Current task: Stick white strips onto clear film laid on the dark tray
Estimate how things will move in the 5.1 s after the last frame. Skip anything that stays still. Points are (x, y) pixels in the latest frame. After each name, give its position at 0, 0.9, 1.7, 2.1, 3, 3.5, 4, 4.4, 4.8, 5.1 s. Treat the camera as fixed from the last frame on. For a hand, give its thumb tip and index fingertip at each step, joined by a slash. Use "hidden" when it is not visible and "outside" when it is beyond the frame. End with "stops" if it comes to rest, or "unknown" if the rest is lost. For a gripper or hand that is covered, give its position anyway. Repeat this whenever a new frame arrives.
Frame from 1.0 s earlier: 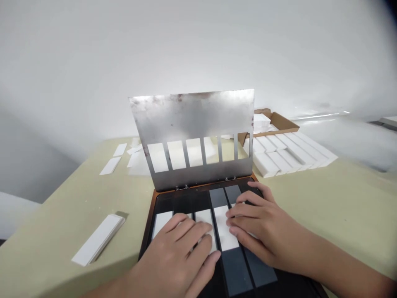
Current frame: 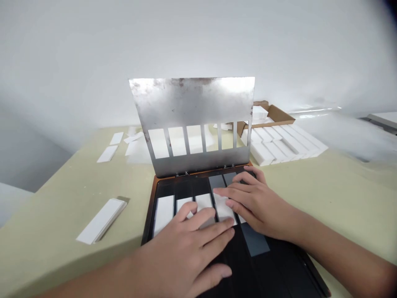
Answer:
left hand: (233, 267)/(239, 234) (227, 261)/(228, 217) (223, 247)/(234, 227) (218, 237)/(227, 217) (223, 244)/(230, 227) (220, 241)/(229, 226) (217, 236)/(228, 224) (220, 241)/(228, 227) (236, 224)/(225, 232) (237, 224)/(242, 212)
right hand: (229, 205)/(216, 195) (222, 235)/(214, 195) (228, 206)/(213, 200) (222, 231)/(213, 201) (219, 200)/(217, 183) (227, 200)/(224, 205) (232, 203)/(226, 208) (231, 212)/(242, 222) (254, 182)/(248, 193) (254, 189)/(247, 196)

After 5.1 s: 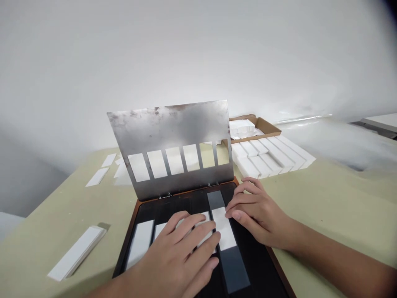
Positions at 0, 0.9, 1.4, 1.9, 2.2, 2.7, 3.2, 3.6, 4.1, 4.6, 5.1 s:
clear film strip: (225, 233) (225, 233) (223, 229) (223, 226) (221, 223) (222, 224) (222, 224) (222, 223) (222, 226) (222, 223) (222, 222)
left hand: (214, 255)/(220, 240) (209, 247)/(213, 245) (220, 288)/(233, 270) (211, 270)/(227, 236) (212, 296)/(230, 269) (225, 291)/(233, 251) (217, 280)/(230, 243) (221, 285)/(230, 237) (217, 285)/(221, 232) (219, 279)/(229, 245) (214, 263)/(225, 237)
right hand: (233, 213)/(227, 220) (228, 241)/(229, 236) (231, 242)/(228, 237) (230, 264)/(213, 210) (226, 245)/(212, 208) (233, 225)/(213, 208) (236, 224)/(212, 209) (229, 238)/(212, 209) (222, 248)/(210, 213) (228, 218)/(212, 213) (219, 253)/(209, 211)

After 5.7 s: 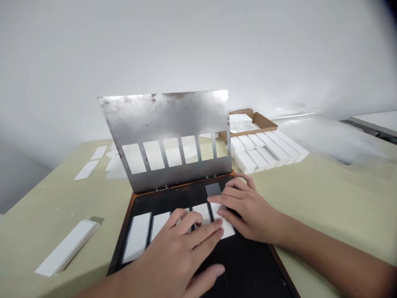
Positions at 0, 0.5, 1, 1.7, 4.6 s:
bunch of white strips: (202, 215) (202, 215) (202, 215) (202, 215) (177, 251)
left hand: (222, 263)/(227, 234) (222, 265)/(225, 236) (216, 254)/(223, 232) (213, 254)/(224, 233) (163, 261)/(189, 229)
right hand: (220, 209)/(209, 199) (221, 206)/(213, 196) (222, 214)/(217, 214) (223, 215)/(218, 216) outside

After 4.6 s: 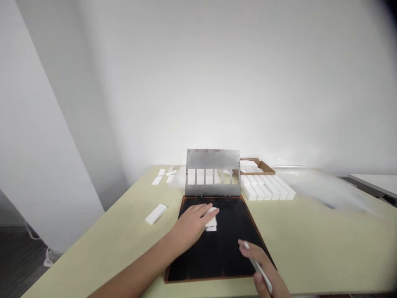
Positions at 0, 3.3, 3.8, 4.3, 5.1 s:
bunch of white strips: (211, 219) hidden hidden (249, 240) (275, 192)

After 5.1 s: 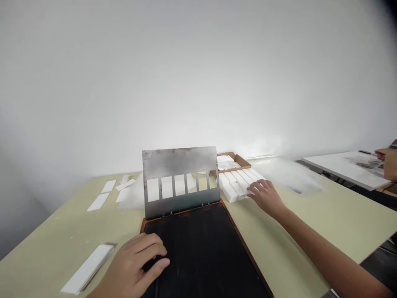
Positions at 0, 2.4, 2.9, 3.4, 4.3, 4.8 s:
translucent film sheet: hidden hidden hidden hidden (172, 219) (159, 249)
right hand: (249, 192)/(248, 186) (250, 189)/(248, 187) (249, 189)/(246, 188) (250, 188)/(247, 188) (173, 200)/(169, 205) (170, 195)/(169, 208)

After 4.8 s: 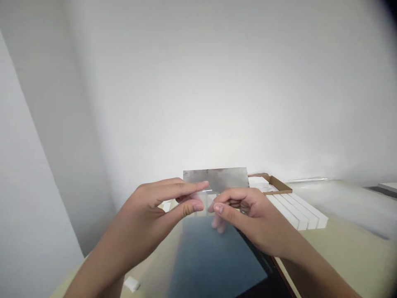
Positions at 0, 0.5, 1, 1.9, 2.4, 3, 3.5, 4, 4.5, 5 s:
translucent film sheet: (208, 248) (209, 259) (212, 258) (211, 260) (206, 253) (208, 254) (206, 259) (211, 260) (216, 265) (220, 268)
left hand: (199, 201)/(207, 188) (211, 215)/(222, 206) (207, 219)/(222, 231) (218, 234)/(226, 221) (212, 217)/(219, 220) (214, 214)/(217, 220) (209, 207)/(212, 226) (221, 221)/(226, 208) (220, 229)/(217, 235) (214, 233)/(222, 241)
right hand: (214, 205)/(212, 218) (219, 211)/(218, 220) (225, 229)/(224, 232) (217, 214)/(215, 223) (219, 217)/(216, 223) (219, 213)/(217, 221) (218, 219)/(217, 229) (233, 213)/(235, 230) (229, 228)/(230, 241) (229, 226)/(236, 241)

